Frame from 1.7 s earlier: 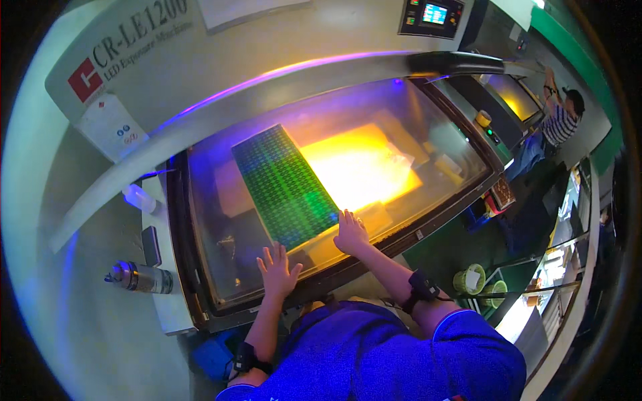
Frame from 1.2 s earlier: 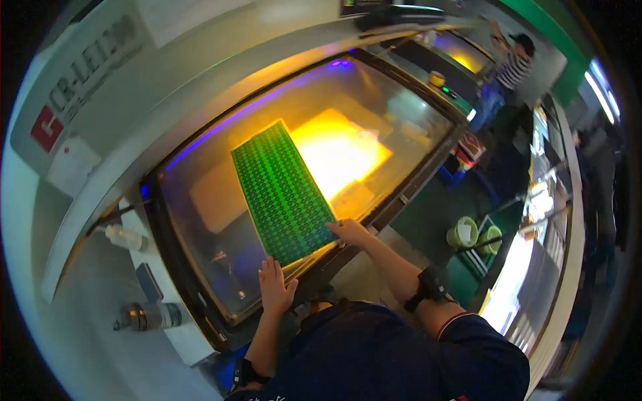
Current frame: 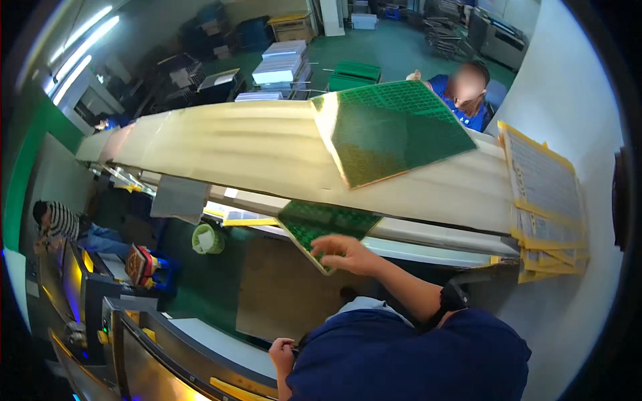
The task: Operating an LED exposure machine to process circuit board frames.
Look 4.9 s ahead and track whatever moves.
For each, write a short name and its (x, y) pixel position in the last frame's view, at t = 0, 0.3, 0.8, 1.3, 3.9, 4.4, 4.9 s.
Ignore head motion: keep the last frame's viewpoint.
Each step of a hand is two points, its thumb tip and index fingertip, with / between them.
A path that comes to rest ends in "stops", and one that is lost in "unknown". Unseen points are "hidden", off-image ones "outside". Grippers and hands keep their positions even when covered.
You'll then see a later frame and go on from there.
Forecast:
wide green circuit board: (389, 130) (383, 136) (276, 232) (202, 371) outside stops
exposure frame lid with black handle: (78, 373) (78, 373) (78, 373) (78, 373) outside outside outside
left hand: (283, 344)/(287, 339) (280, 337)/(286, 333) (216, 289)/(228, 277) outside/(232, 400) unknown
right hand: (323, 261)/(315, 249) (326, 199)/(318, 176) (360, 277)/(345, 283) (283, 322)/(272, 323) (232, 367)/(229, 367) stops

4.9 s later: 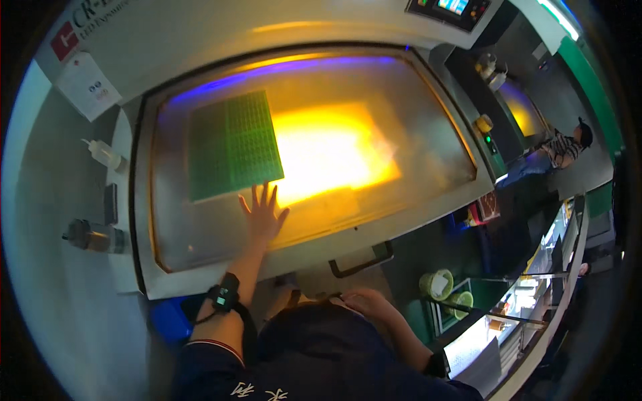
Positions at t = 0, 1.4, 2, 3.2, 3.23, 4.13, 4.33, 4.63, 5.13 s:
yellow squeegee with dark edge: hidden (375, 282) (438, 238) (221, 92) (221, 93) (256, 99) (254, 80) (254, 100) (296, 218)
right hand: (348, 302)/(346, 294) (379, 307)/(377, 303) (457, 285)/(457, 276) (257, 84)/(240, 77) (256, 85)/(240, 78) (296, 97)/(279, 89) (290, 77)/(273, 68) (287, 96)/(279, 91) (331, 223)/(312, 208)

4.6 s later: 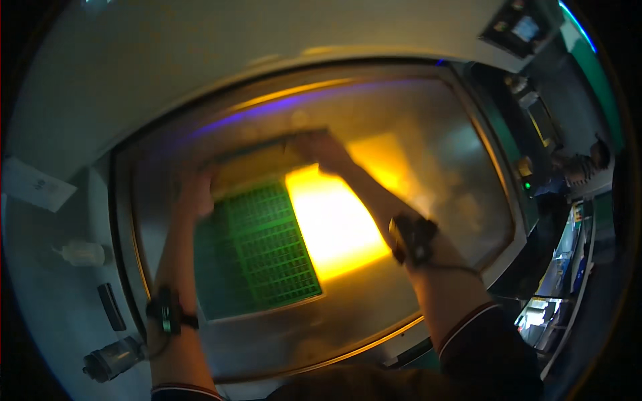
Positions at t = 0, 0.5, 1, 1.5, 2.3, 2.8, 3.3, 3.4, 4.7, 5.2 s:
yellow squeegee with dark edge: (261, 162) (415, 354) (435, 314) (443, 319) (392, 373) (245, 178) outside outside (416, 300) (410, 372)
left hand: (206, 192)/(215, 169) (290, 350)/(288, 330) (334, 360)/(338, 329) (341, 358)/(344, 326) (304, 363)/(302, 336) (207, 207)/(203, 187) (290, 364)/(302, 352) (298, 352)/(306, 330) (365, 379)/(365, 378) (311, 383)/(314, 381)
right hand: (304, 150)/(293, 144) (372, 322)/(352, 312) (511, 209)/(524, 194) (511, 198)/(522, 185) (451, 306)/(448, 308) (400, 371)/(397, 367) (410, 351)/(413, 333) (402, 334)/(398, 319) (404, 269)/(397, 256) (364, 290)/(367, 276)

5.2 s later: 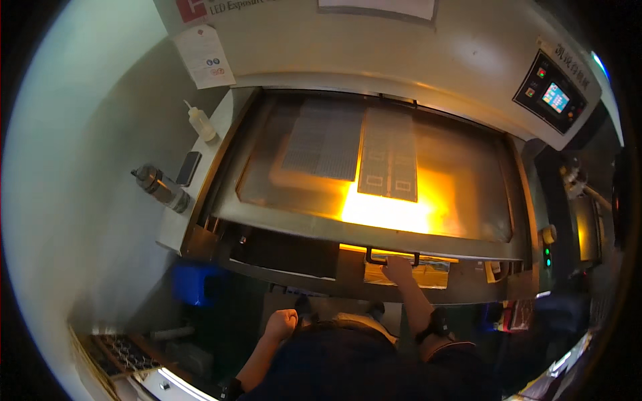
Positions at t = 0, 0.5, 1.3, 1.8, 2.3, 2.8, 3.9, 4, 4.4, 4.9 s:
exposure frame lid with black handle: (371, 170) (360, 200) (394, 157) (377, 150) (414, 157) stops
cream patterned circuit panel: (388, 153) (388, 153) (378, 235) (378, 242) (389, 246) (400, 250) (362, 321) (365, 349) outside outside
grey patterned circuit panel: (323, 140) (323, 140) (323, 140) (323, 140) (311, 182) (301, 218) (379, 311) (373, 335) outside outside
left hand: (293, 320)/(296, 322) (295, 301)/(299, 283) (243, 117)/(249, 117) (233, 161)/(260, 132) (280, 206)/(279, 196) (260, 222)/(262, 207) (311, 293)/(315, 296) (316, 310)/(320, 314) outside/(325, 399) outside
right hand: (380, 270)/(387, 262) (413, 329)/(418, 321) (397, 261)/(415, 248) (401, 246)/(418, 241) (396, 252)/(408, 251) (413, 254)/(415, 258) (338, 359)/(341, 358) (331, 380)/(335, 379) outside outside

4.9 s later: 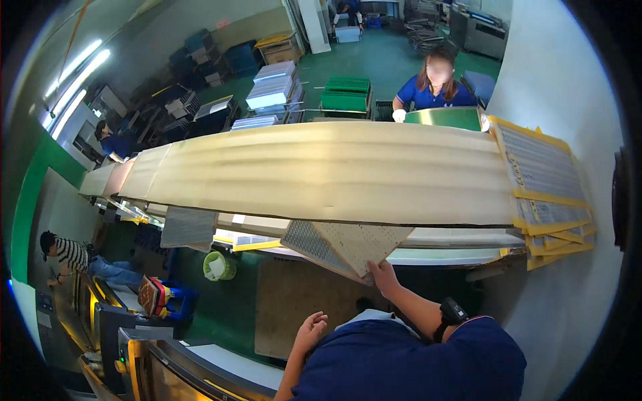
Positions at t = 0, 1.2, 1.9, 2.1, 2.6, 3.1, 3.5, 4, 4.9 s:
long green circuit board: (443, 118) (336, 162) (227, 291) (224, 356) outside outside outside stops
exposure frame lid with black handle: (94, 381) (94, 381) (94, 381) (94, 381) (94, 381) hidden outside outside outside
left hand: (320, 322)/(319, 314) (279, 355)/(283, 352) (258, 325)/(257, 318) (260, 373)/(259, 368) outside outside outside outside outside
right hand: (370, 263)/(366, 262) (295, 218)/(280, 205) (329, 283)/(321, 289) (308, 319)/(290, 321) outside unknown

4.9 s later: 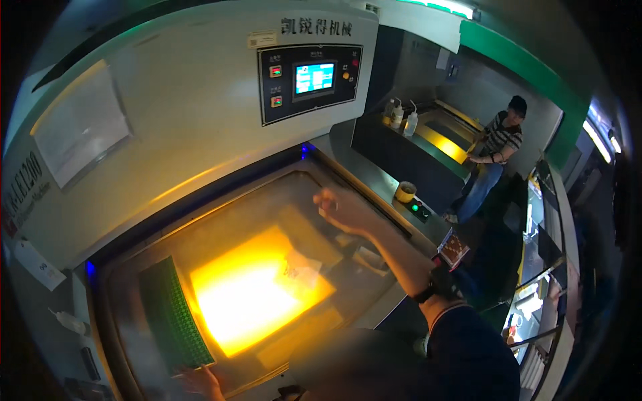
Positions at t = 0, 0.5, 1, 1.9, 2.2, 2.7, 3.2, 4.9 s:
yellow squeegee with dark edge: (290, 342) (290, 342) (290, 342) (290, 342) (273, 345) (349, 372) (412, 367) (215, 380)
left hand: (201, 367)/(183, 367) (278, 333)/(259, 325) (276, 337)/(259, 327) outside outside outside outside (196, 400)/(194, 388)
right hand: (314, 213)/(311, 202) (308, 113)/(302, 92) (298, 122)/(295, 106) (345, 348)/(348, 342) (329, 344)/(329, 336) (366, 382)/(365, 379) (427, 386)/(424, 376) (250, 379)/(237, 368)

